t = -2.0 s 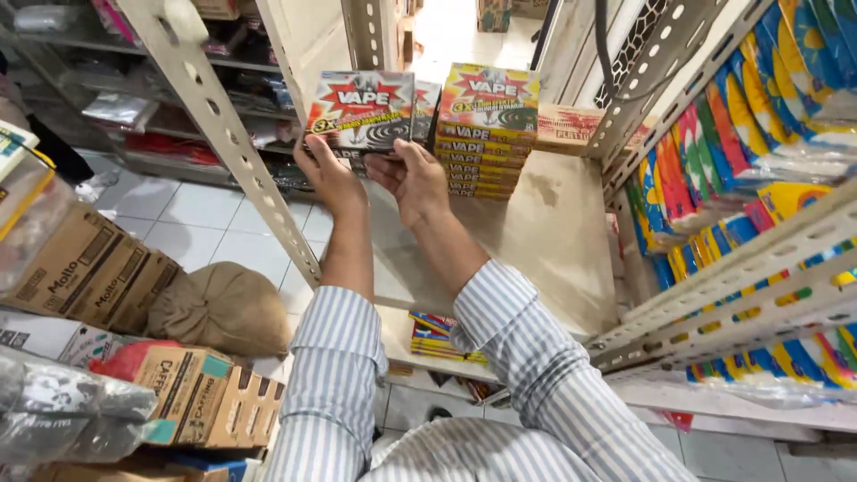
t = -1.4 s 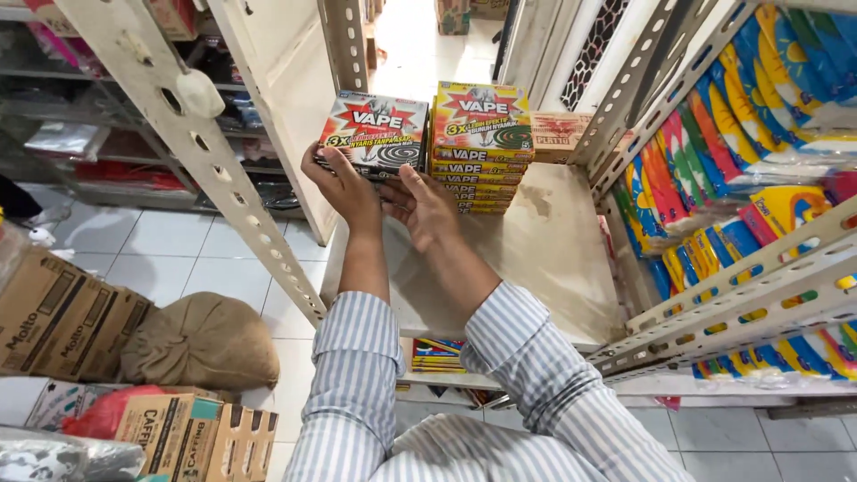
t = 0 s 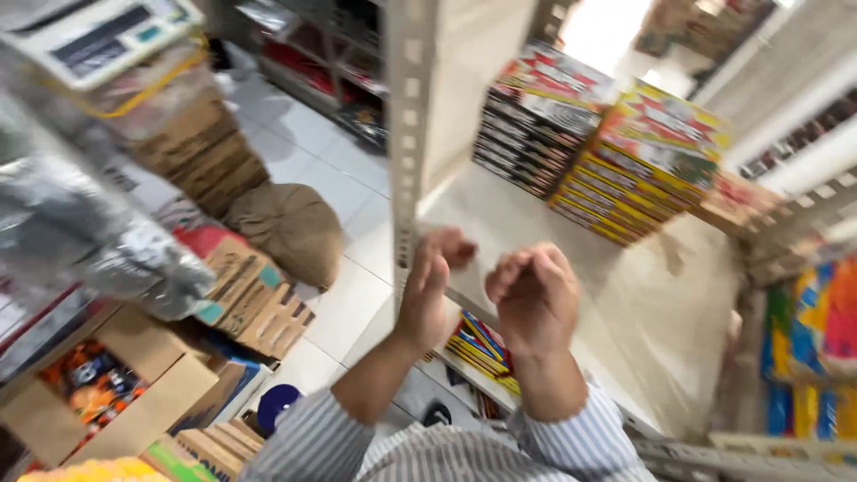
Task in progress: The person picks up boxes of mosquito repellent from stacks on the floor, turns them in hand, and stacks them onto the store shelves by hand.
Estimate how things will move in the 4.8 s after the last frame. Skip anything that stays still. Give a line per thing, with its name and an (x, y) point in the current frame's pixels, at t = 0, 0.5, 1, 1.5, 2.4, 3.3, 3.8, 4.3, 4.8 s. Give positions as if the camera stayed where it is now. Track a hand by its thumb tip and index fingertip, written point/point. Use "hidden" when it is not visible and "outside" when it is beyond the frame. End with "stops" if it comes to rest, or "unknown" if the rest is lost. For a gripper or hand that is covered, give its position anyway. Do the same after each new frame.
left hand: (437, 260)/(456, 232) outside/(312, 471) outside outside outside unknown
right hand: (544, 254)/(527, 261) (350, 430)/(339, 424) outside outside outside unknown

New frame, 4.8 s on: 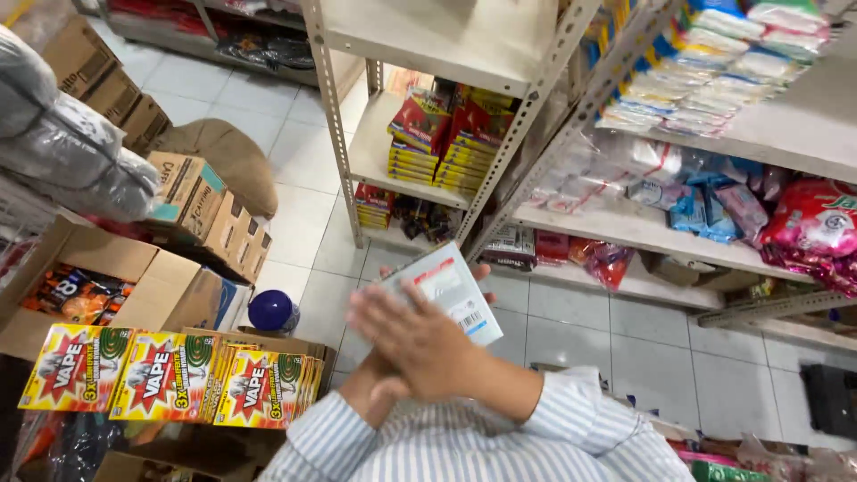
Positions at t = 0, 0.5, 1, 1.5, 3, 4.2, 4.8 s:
black and silver VAPE mosquito coil box: (442, 297) (409, 225) (367, 203) (371, 112) outside outside hidden
left hand: (399, 278)/(454, 261) (389, 202)/(442, 194) (372, 199)/(405, 186) (389, 119)/(337, 57) outside (382, 15)/(376, 2) (316, 220)/(308, 214)
right hand: (370, 397)/(354, 313) (362, 299)/(363, 220) (369, 267)/(378, 185) (399, 158)/(395, 125) outside (410, 16)/outside (335, 185)/(312, 179)

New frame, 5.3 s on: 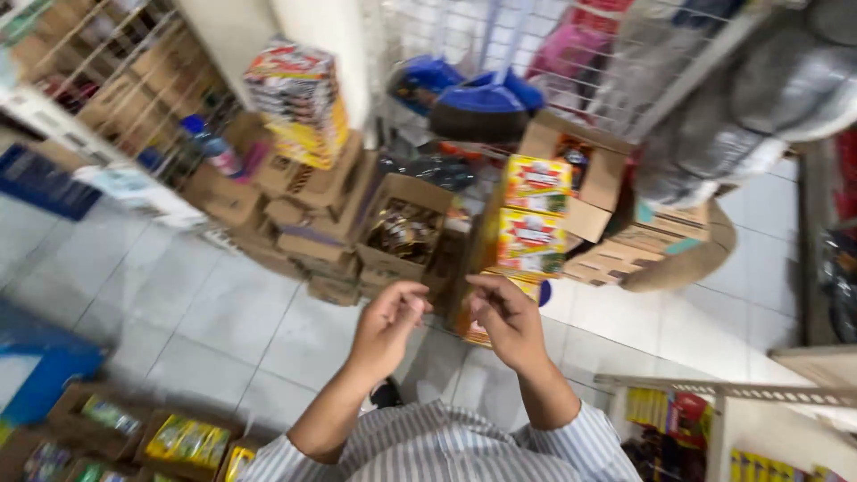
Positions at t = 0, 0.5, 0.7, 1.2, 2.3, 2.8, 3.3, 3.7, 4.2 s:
black and silver VAPE mosquito coil box: (291, 63) (291, 63) (291, 63) (291, 63) (255, 56) (368, 181) (447, 370) outside outside
left hand: (419, 306)/(425, 295) (263, 271)/(278, 266) (251, 226)/(267, 223) (241, 127)/(251, 126) (228, 68)/(261, 61) (329, 205)/(368, 189) (419, 371)/(460, 366) (474, 443)/(513, 424) (570, 475)/outside
right hand: (480, 307)/(474, 284) (374, 229)/(367, 215) (356, 189)/(351, 180) (331, 127)/(338, 109) (282, 94)/(314, 70) (302, 193)/(368, 156) (429, 372)/(505, 401) outside (490, 431)/(580, 438)

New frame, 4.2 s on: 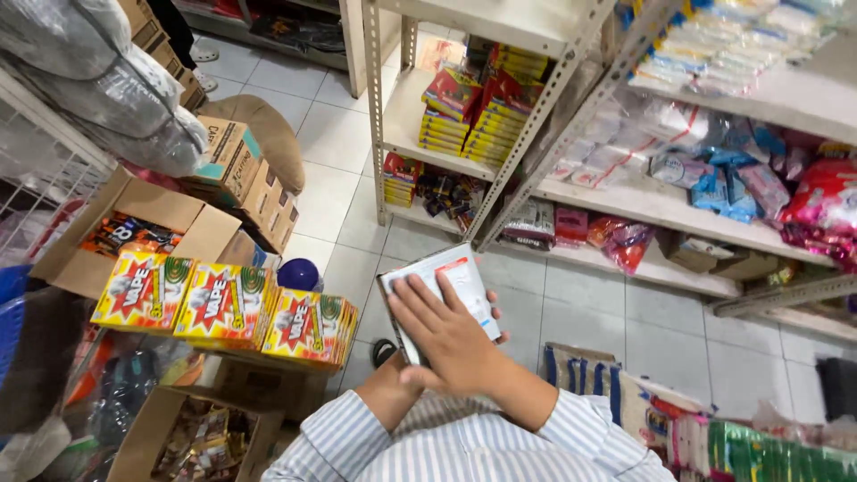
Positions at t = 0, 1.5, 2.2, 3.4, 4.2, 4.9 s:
black and silver VAPE mosquito coil box: (442, 301) (501, 42) outside outside outside outside
left hand: (433, 291)/(472, 279) (460, 84)/(447, 68) outside outside outside outside
right hand: (400, 377)/(398, 294) (520, 84)/(521, 63) outside outside outside outside

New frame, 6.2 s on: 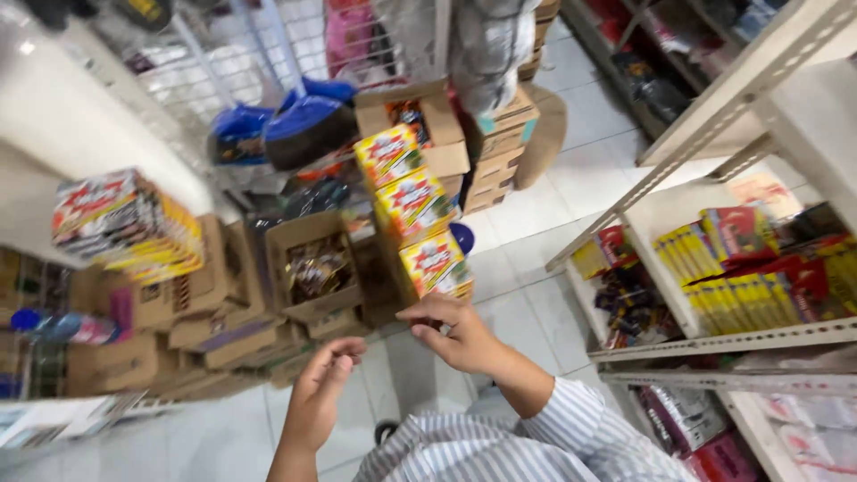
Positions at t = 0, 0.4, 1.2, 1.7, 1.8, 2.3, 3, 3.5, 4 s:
black and silver VAPE mosquito coil box: (96, 210) (96, 210) (96, 210) (94, 207) (102, 209) (47, 200) (245, 263) (375, 367) (451, 382)
left hand: (344, 358)/(358, 343) (231, 424)/(253, 403) (122, 329)/(139, 321) (59, 229)/(59, 229) (59, 220)/(75, 219) (5, 225)/(15, 205) (202, 295)/(227, 258) (336, 382)/(359, 339) (411, 409)/(430, 327)
right hand: (417, 326)/(404, 313) (282, 367)/(263, 360) (172, 251)/(165, 233) (132, 210)/(157, 195) (128, 204)/(160, 193) (92, 223)/(119, 186) (166, 305)/(202, 238) (315, 386)/(369, 335) (442, 431)/(481, 398)

